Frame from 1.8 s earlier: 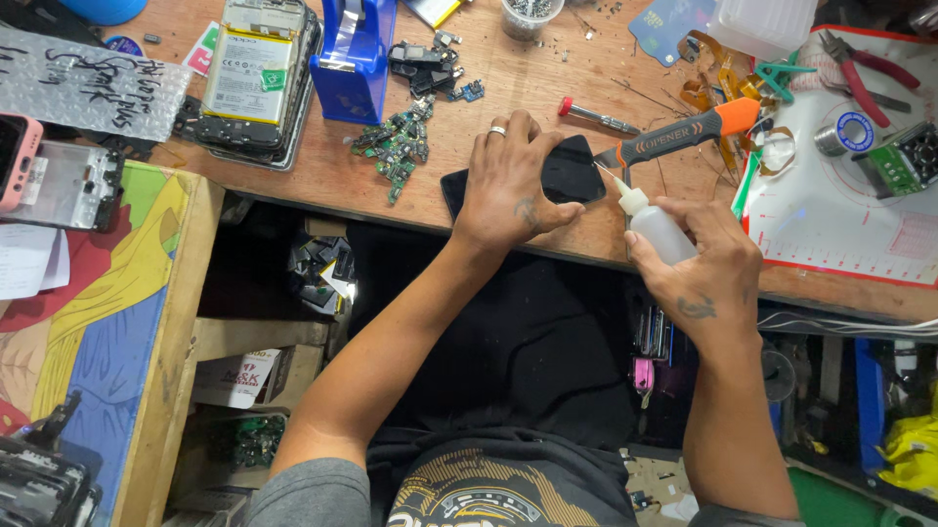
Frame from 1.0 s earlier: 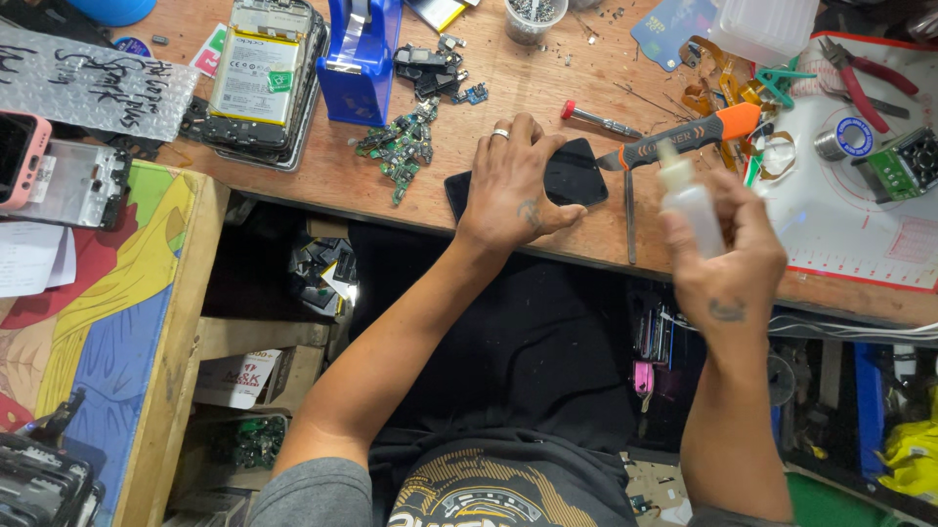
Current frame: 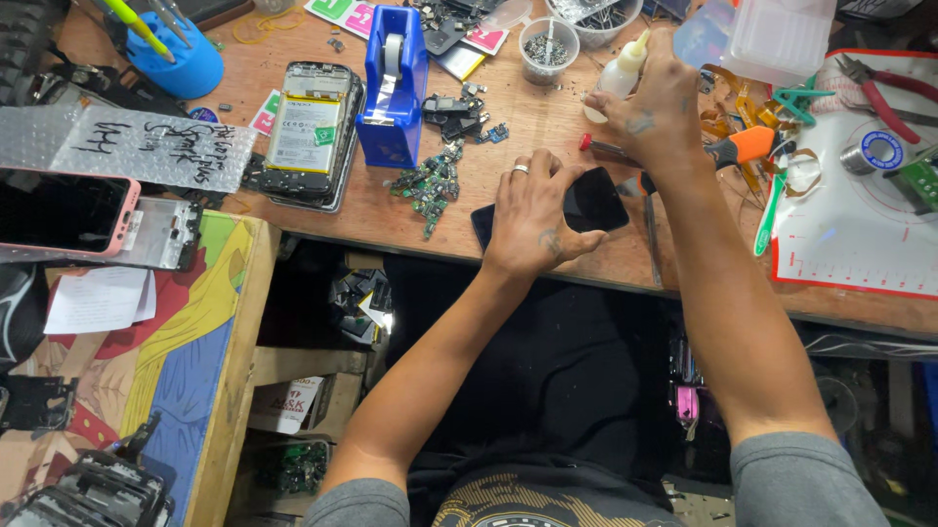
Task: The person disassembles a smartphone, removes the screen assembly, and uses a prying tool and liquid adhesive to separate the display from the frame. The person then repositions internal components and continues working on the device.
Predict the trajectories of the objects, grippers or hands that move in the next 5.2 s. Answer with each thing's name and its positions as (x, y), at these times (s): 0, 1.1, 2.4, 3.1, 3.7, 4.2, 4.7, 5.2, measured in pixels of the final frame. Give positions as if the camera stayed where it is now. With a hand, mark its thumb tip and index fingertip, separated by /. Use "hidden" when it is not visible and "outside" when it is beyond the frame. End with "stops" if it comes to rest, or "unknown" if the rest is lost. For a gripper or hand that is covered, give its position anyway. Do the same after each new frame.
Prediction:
black smartphone: (551, 211) (542, 216) (542, 216) (542, 217) (540, 226) (541, 232) stops
orange and black pry tool: (718, 154) (702, 201) (691, 203) (691, 201) (689, 208) (682, 207) (677, 208) (679, 224)
left hand: (600, 242)/(581, 169) (590, 257)/(580, 177) (590, 255)/(581, 177) (587, 260)/(580, 180) (585, 265)/(583, 189) (584, 276)/(582, 200) stops
right hand: (582, 98)/(634, 52) (671, 227)/(662, 191) (676, 220)/(655, 194) (662, 225)/(653, 190) (675, 232)/(655, 197) (679, 231)/(644, 204) (675, 235)/(646, 205) (657, 251)/(648, 203)

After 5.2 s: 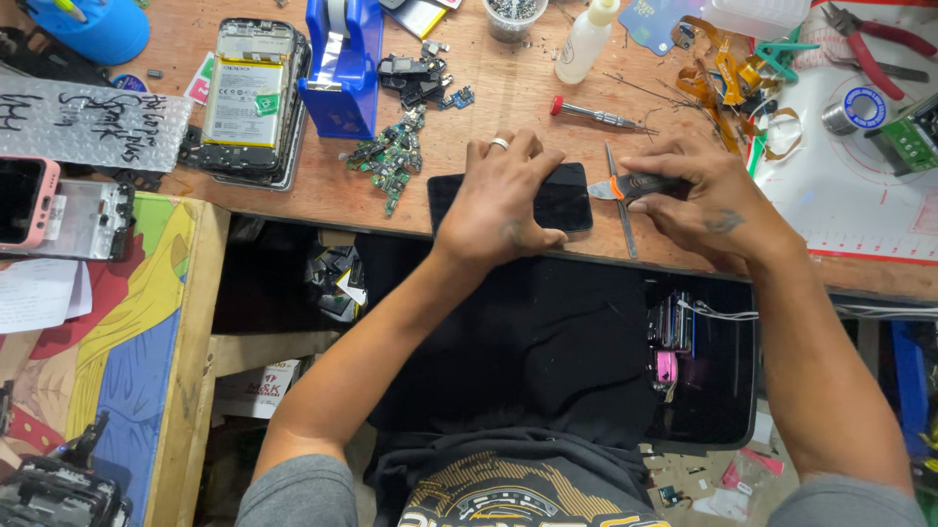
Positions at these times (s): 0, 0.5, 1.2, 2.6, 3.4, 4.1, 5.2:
translucent squeeze bottle with nozzle: (585, 42) (585, 42) (681, 187) (668, 228) (681, 277) (701, 281) (590, 41)
left hand: (561, 244)/(558, 156) (577, 243)/(576, 224) (565, 258)/(572, 247) (567, 261)/(576, 245) (569, 255)/(577, 242) (570, 258)/(578, 244) (576, 243)/(562, 158)
right hand: (634, 215)/(624, 163) (589, 93)/outside (654, 204)/(688, 158) (639, 233)/(670, 203) (652, 283)/(682, 247) (679, 283)/(704, 251) (628, 103)/(654, 55)

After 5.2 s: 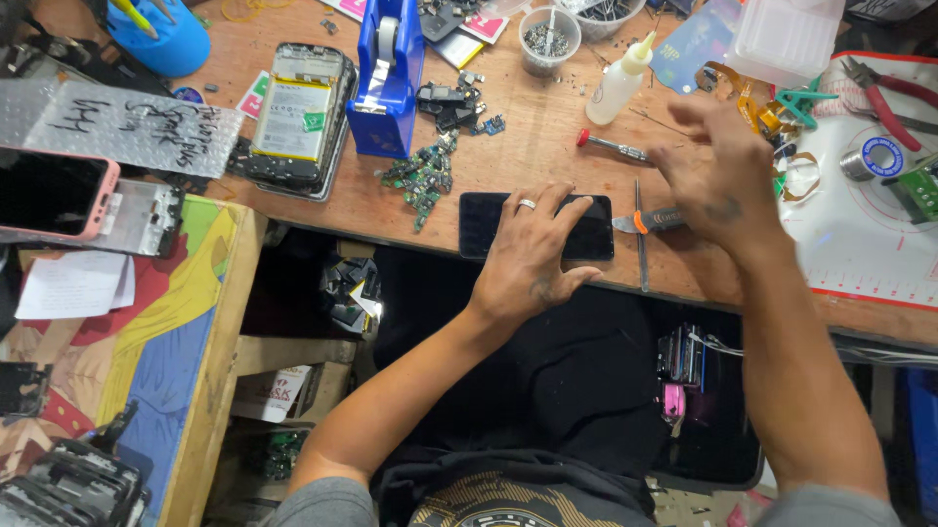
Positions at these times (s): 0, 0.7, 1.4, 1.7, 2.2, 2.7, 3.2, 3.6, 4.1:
orange and black pry tool: (670, 218) (668, 237) (680, 242) (685, 244) (687, 241) (665, 229) (668, 232) (661, 225) (685, 222)
right hand: (652, 152)/(679, 110) (662, 254)/(650, 221) (663, 260)/(653, 224) (666, 262)/(657, 225) (667, 257)/(664, 221) (659, 248)/(646, 211) (656, 251)/(648, 210) (653, 246)/(644, 210) (665, 240)/(654, 199)

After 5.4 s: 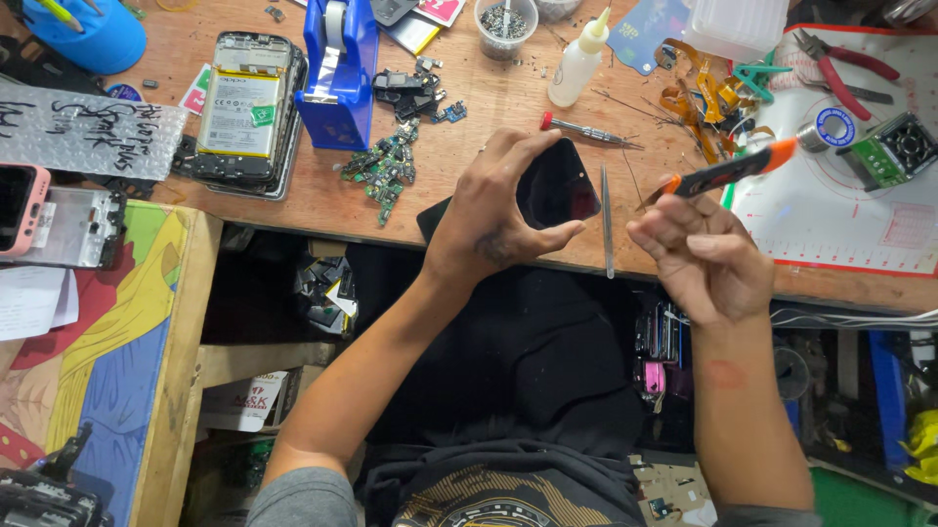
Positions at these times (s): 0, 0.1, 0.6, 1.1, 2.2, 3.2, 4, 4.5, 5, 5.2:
orange and black pry tool: (721, 173) (722, 225) (686, 223) (677, 227) (705, 177) (695, 183) (698, 185) (689, 169) (690, 176) (691, 180)
left hand: (576, 228)/(555, 130) (575, 233)/(558, 136) (577, 242)/(570, 145) (574, 244)/(572, 155) (592, 234)/(591, 129) (575, 237)/(574, 148) (581, 244)/(577, 147) (583, 244)/(579, 150) (582, 249)/(581, 155) (581, 249)/(580, 158)
right hand: (703, 233)/(692, 198) (691, 228)/(673, 201) (626, 199)/(619, 180) (618, 202)/(614, 183) (657, 173)/(638, 161) (619, 179)/(618, 168) (626, 184)/(622, 168) (616, 173)/(608, 161) (614, 188)/(615, 170) (608, 193)/(612, 170)

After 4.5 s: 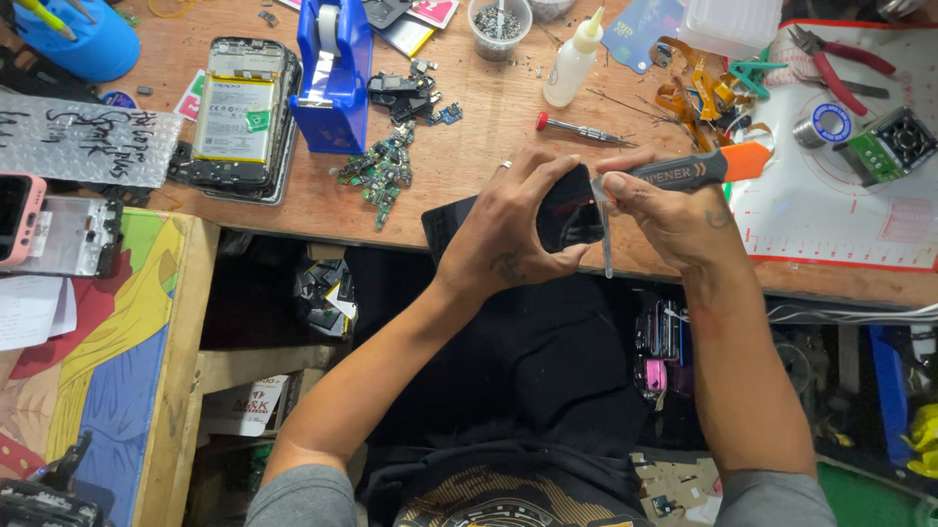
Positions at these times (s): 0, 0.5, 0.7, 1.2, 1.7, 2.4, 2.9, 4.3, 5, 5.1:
orange and black pry tool: (684, 171) (686, 178) (687, 182) (689, 197) (768, 186) (716, 199) (706, 181) (679, 180) (721, 235) (739, 248)
left hand: (581, 247)/(574, 154) (580, 252)/(577, 159) (579, 252)/(576, 162) (578, 254)/(576, 162) (586, 250)/(585, 158) (583, 249)/(581, 157) (577, 254)/(573, 165) (579, 259)/(577, 171) (589, 245)/(564, 177) (596, 248)/(575, 182)
right hand: (612, 176)/(605, 164) (610, 191)/(611, 173) (605, 195)/(608, 173) (603, 213)/(606, 178) (665, 168)/(666, 154) (633, 189)/(633, 178) (627, 181)/(625, 173) (600, 209)/(610, 182) (638, 229)/(642, 210) (648, 235)/(661, 217)

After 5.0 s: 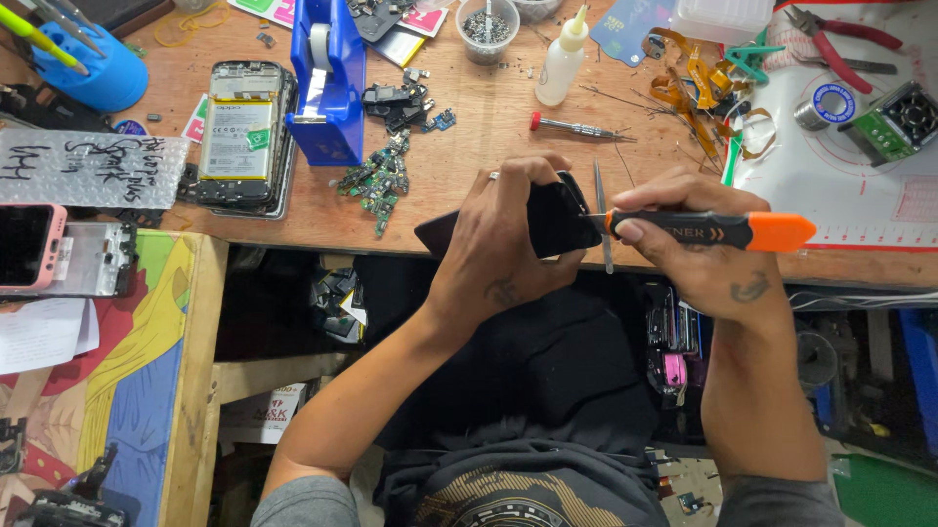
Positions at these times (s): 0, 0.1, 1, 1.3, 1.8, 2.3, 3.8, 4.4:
black smartphone: (510, 224) (513, 222) (526, 175) (510, 170) (505, 161) (506, 150) (520, 167) (528, 166)
orange and black pry tool: (701, 228) (718, 240) (719, 184) (693, 188) (676, 178) (776, 175) (670, 181) (670, 181)
left hand: (578, 245)/(546, 179) (585, 247)/(556, 183) (597, 205)/(555, 113) (587, 198)/(542, 101) (582, 193)/(535, 98) (584, 185)/(507, 93) (552, 224)/(484, 125) (544, 218)/(503, 123)
right hand: (625, 226)/(629, 207) (634, 232)/(647, 212) (646, 166)/(654, 172) (631, 168)/(642, 170) (644, 156)/(637, 166) (719, 148)/(716, 156) (520, 248)/(507, 105) (531, 246)/(502, 125)

